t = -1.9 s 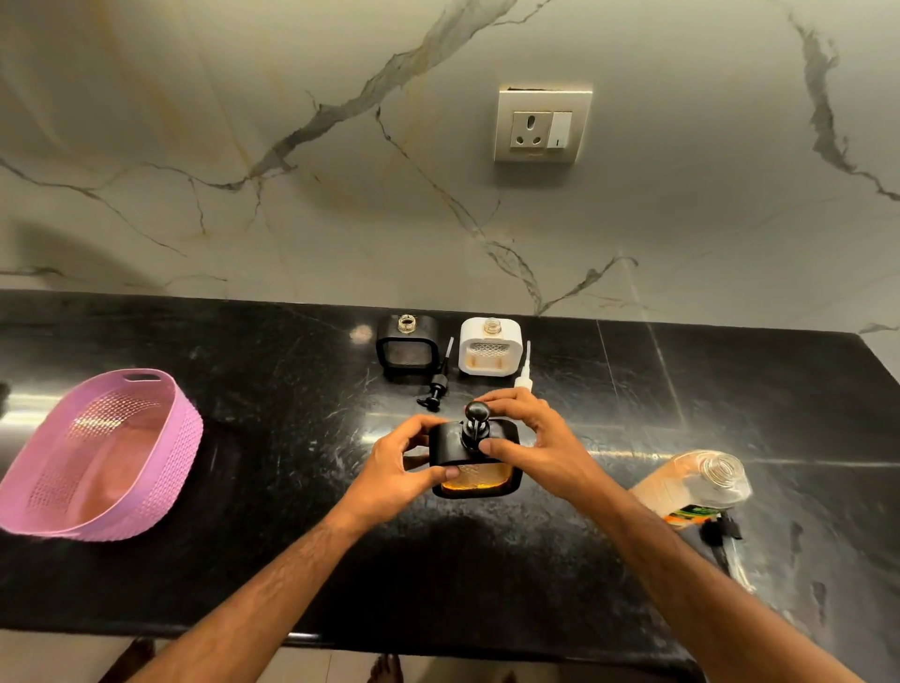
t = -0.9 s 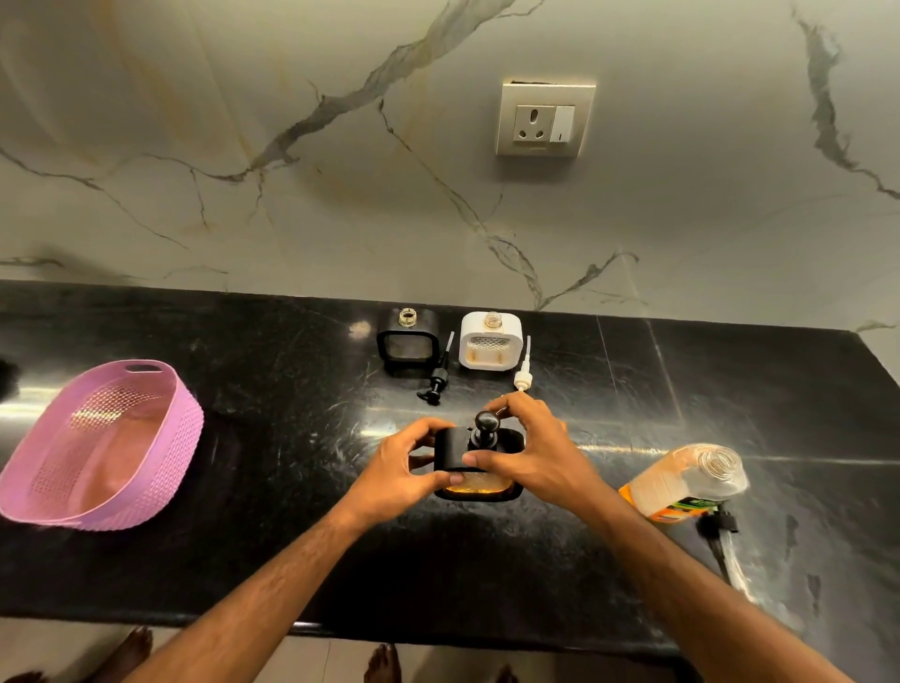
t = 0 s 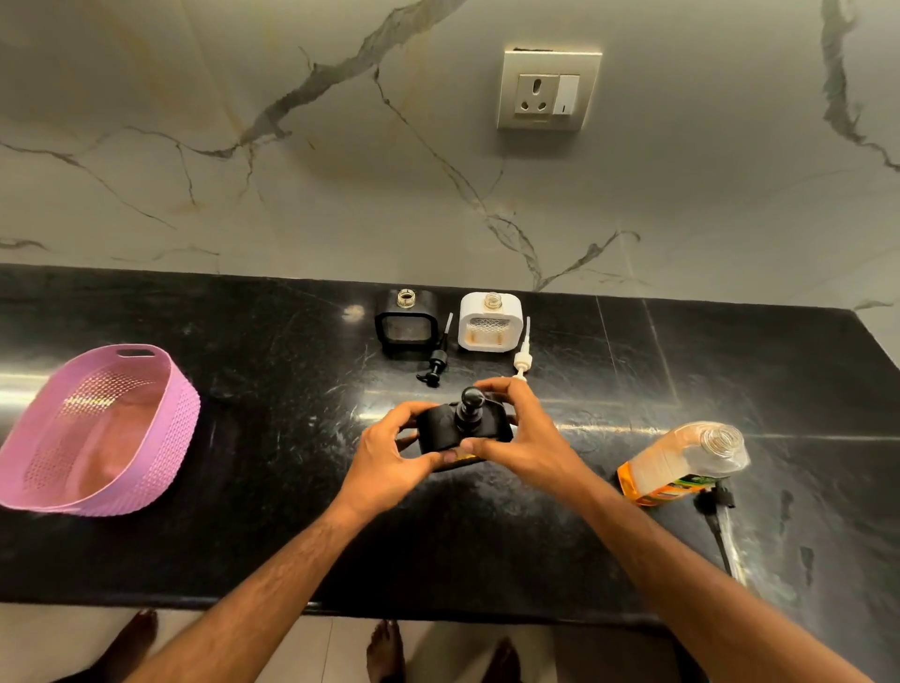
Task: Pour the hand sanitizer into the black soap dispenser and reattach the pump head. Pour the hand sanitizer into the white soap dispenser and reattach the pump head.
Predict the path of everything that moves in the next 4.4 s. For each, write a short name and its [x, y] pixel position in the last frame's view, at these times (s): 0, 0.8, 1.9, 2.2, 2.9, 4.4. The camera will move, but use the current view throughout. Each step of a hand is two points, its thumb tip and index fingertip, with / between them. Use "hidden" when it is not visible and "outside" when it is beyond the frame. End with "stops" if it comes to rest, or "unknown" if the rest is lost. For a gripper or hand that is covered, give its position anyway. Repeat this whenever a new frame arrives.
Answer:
black soap dispenser: [463, 434] [324, 459] [303, 477] stops
black pump head: [471, 404] [317, 437] [285, 460] stops
white soap dispenser: [489, 323] [489, 323] [489, 323] [489, 323] [492, 321] [484, 414]
white pump head with tube: [523, 356] [523, 356] [523, 356] [523, 356] [523, 356] [538, 429]
left hand: [456, 456]/[442, 409] [341, 494]/[294, 459] [256, 443]/[232, 403] [349, 373]/[345, 345] [481, 338]/[480, 294] [464, 421]/[472, 383]
right hand: [463, 445]/[475, 394] [360, 434]/[318, 419] [400, 421]/[362, 394] [475, 395]/[455, 383] [534, 370]/[548, 371] [534, 439]/[552, 450]

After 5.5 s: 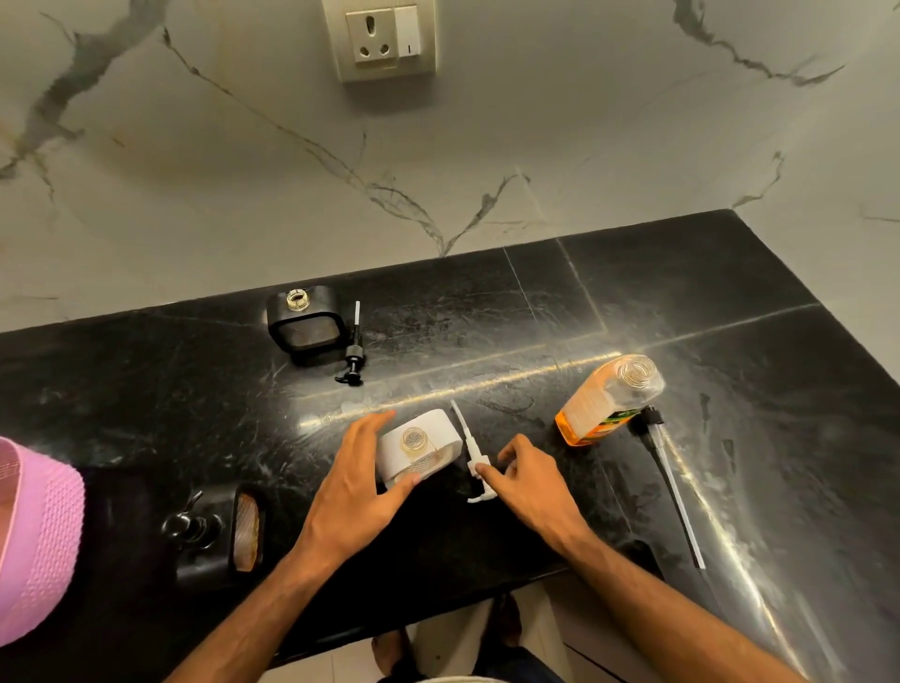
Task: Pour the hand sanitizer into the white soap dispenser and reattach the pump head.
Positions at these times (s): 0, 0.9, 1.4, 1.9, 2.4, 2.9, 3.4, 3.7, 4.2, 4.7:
white soap dispenser: [419, 448] [421, 448] [422, 448] [427, 433] [429, 414] stops
clear sanitizer bottle with orange liquid: [609, 400] [608, 400] [607, 395] [564, 348] [506, 310] [506, 298] [506, 296] [508, 299] [507, 294] [511, 288]
left hand: [416, 475]/[394, 411] [421, 477]/[407, 424] [421, 474]/[408, 436] [429, 455]/[415, 421] [433, 433]/[414, 388] [437, 423]/[415, 374] stops
right hand: [476, 461]/[500, 462] [587, 421]/[651, 381] [580, 406]/[639, 377] [542, 382]/[588, 327] [490, 356]/[493, 268] [487, 350]/[467, 277] [486, 350]/[461, 282] [490, 351]/[460, 291] [490, 347]/[457, 286] [495, 341]/[458, 283]

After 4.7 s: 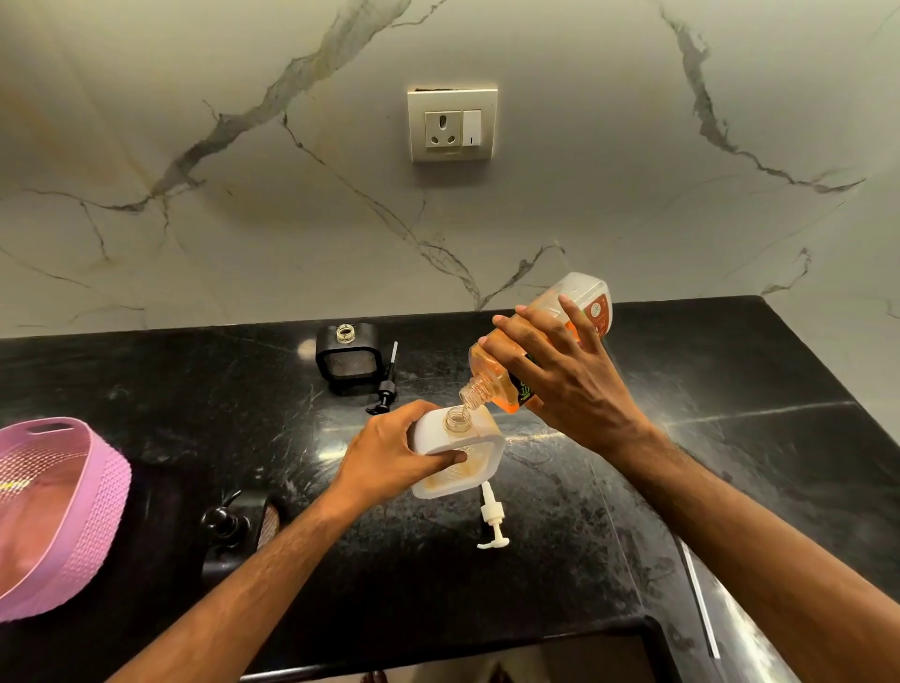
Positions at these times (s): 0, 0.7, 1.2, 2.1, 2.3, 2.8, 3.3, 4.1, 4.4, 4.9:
white soap dispenser: [457, 449] [456, 448] [455, 451] [457, 450] [457, 450] [460, 446] [461, 449] [445, 482] stops
clear sanitizer bottle with orange liquid: [539, 344] [543, 339] [543, 339] [548, 341] [542, 352] [538, 364] [533, 366] [638, 469] stops
left hand: [462, 457]/[446, 414] [463, 457]/[447, 413] [461, 459]/[446, 414] [463, 462]/[448, 414] [465, 459]/[449, 413] [467, 456]/[451, 411] [470, 460]/[449, 418] [446, 503]/[437, 460] [443, 507]/[435, 464] [438, 510]/[431, 469]
right hand: [520, 390]/[493, 332] [523, 387]/[494, 329] [525, 384]/[495, 328] [529, 389]/[498, 331] [525, 398]/[495, 336] [520, 414]/[495, 340] [522, 406]/[539, 323] [605, 465]/[663, 434] [607, 466]/[669, 442] [603, 474]/[668, 443]

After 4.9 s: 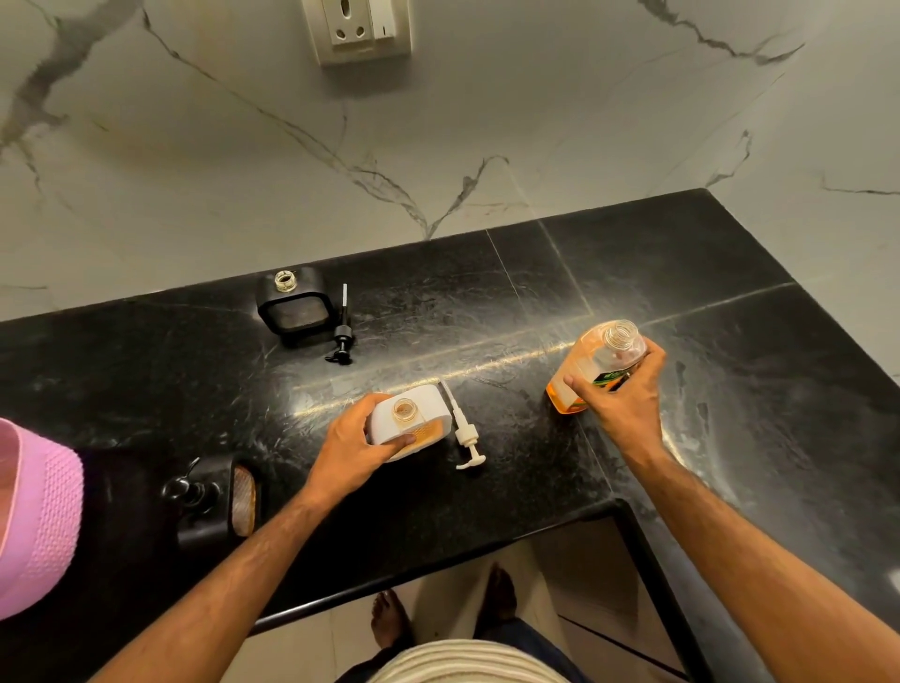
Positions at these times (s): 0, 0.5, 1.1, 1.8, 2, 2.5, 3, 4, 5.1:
white soap dispenser: [411, 420] [409, 419] [408, 422] [402, 416] [391, 403] [389, 399] [401, 398] [405, 393] [410, 400]
white pump head with tube: [465, 434] [465, 434] [462, 431] [462, 370] [459, 347] [446, 352] [412, 361] [397, 355] [408, 363]
left hand: [412, 441]/[398, 404] [410, 446]/[392, 397] [395, 445]/[381, 408] [392, 440]/[374, 405] [383, 427]/[363, 391] [382, 421]/[360, 386] [395, 417]/[372, 382] [398, 407]/[375, 372] [404, 414]/[380, 377]
right hand: [566, 381]/[625, 341] [543, 370]/[609, 317] [458, 429]/[472, 415] [461, 387]/[475, 362] [457, 366]/[470, 342] [445, 370]/[440, 349] [410, 382]/[408, 355] [394, 381]/[404, 345] [389, 391]/[408, 357]

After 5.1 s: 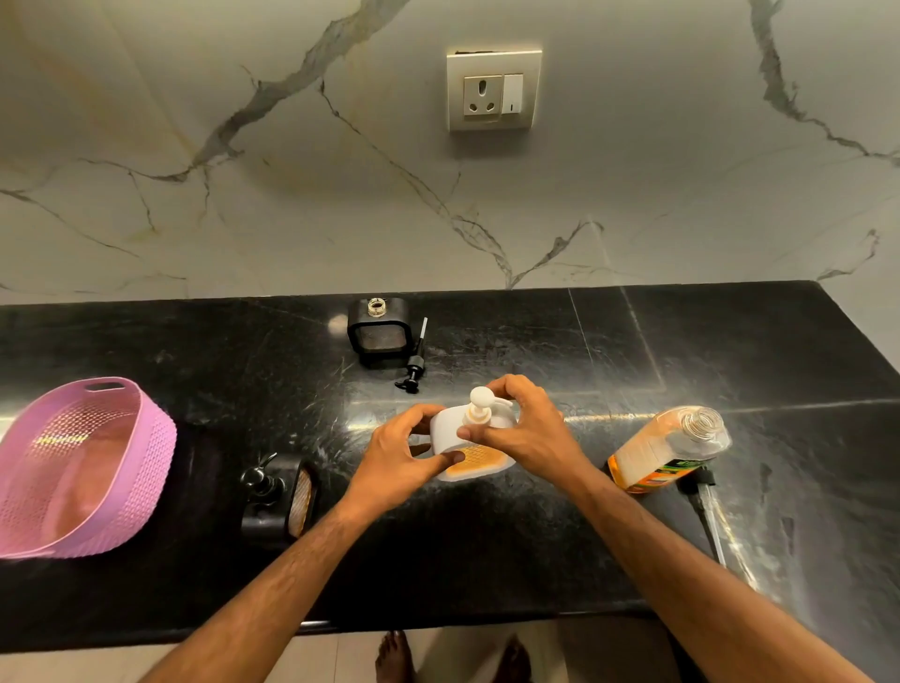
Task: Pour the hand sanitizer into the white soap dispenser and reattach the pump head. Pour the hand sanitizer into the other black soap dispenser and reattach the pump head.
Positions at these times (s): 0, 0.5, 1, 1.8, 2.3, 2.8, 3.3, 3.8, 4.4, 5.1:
white soap dispenser: [472, 442] [469, 445] [467, 443] [399, 465] [346, 504] stops
white pump head with tube: [480, 407] [477, 411] [476, 411] [393, 445] [338, 486] [333, 490] stops
black pump head: [415, 363] [415, 363] [415, 363] [415, 363] [415, 363] [415, 363] [415, 363] [415, 363] [412, 363] [433, 360]
left hand: [464, 455]/[448, 414] [460, 458]/[446, 416] [463, 460]/[446, 413] [405, 500]/[369, 467] [371, 536]/[315, 520] [366, 541]/[310, 520] [297, 512]/[286, 480] [349, 362]/[344, 338] [364, 338]/[354, 293] [367, 337]/[364, 307]
right hand: [456, 430]/[479, 401] [457, 435]/[471, 404] [455, 430]/[479, 411] [432, 447]/[394, 422] [371, 472]/[327, 465] [367, 475]/[319, 463] [399, 417]/[362, 411] [404, 363]/[414, 356] [403, 353]/[431, 360] [428, 357]/[447, 367]

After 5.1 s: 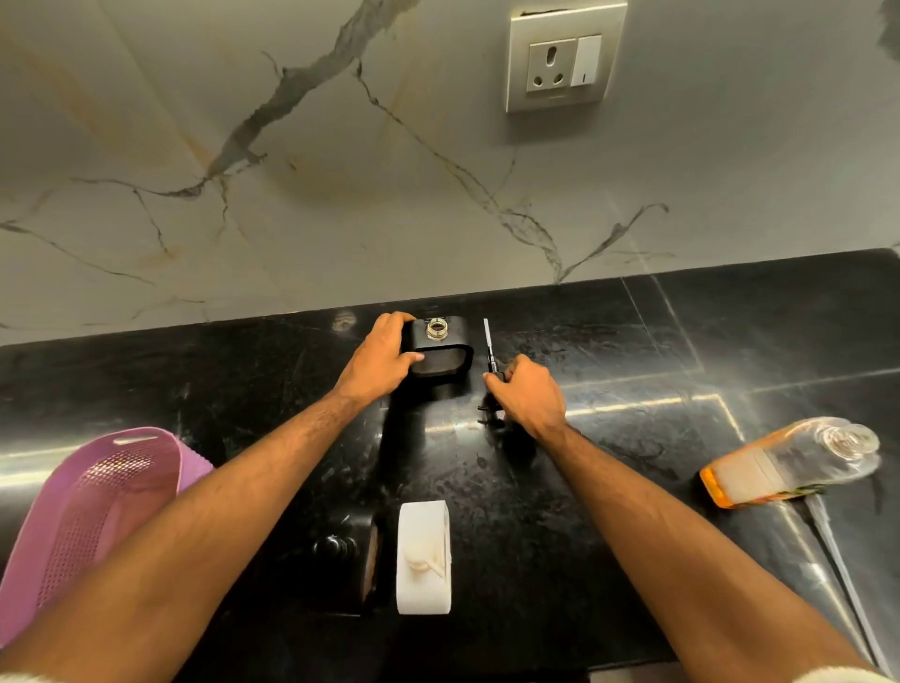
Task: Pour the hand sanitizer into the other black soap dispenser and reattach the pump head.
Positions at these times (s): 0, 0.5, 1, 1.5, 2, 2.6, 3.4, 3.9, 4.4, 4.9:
black soap dispenser: [439, 349] [523, 386] [571, 452] [566, 460] [569, 464] [564, 460] [563, 459] [579, 469] [599, 456] [600, 460]
black pump head: [494, 375] [593, 426] [623, 472] [619, 475] [619, 475] [629, 499] stops
clear sanitizer bottle with orange liquid: [789, 463] [789, 463] [789, 463] [789, 463] [789, 463] [789, 463] [783, 460] [747, 398] [680, 351] [691, 337]
left hand: [420, 356]/[412, 322] [509, 398]/[491, 363] [589, 483]/[545, 468] [608, 496]/[546, 476] [621, 505]/[546, 465] [605, 502]/[547, 442] [593, 499]/[551, 447] [584, 484]/[564, 447] [607, 455]/[584, 409] [611, 463]/[587, 412]
right hand: [488, 373]/[509, 381] [590, 437]/[618, 446] [616, 480]/[642, 484] [613, 483]/[635, 482] [617, 484]/[642, 485] [739, 491]/[769, 458] [755, 466]/[849, 442] [724, 434]/[802, 380] [691, 408]/[722, 314] [673, 392]/[672, 312]

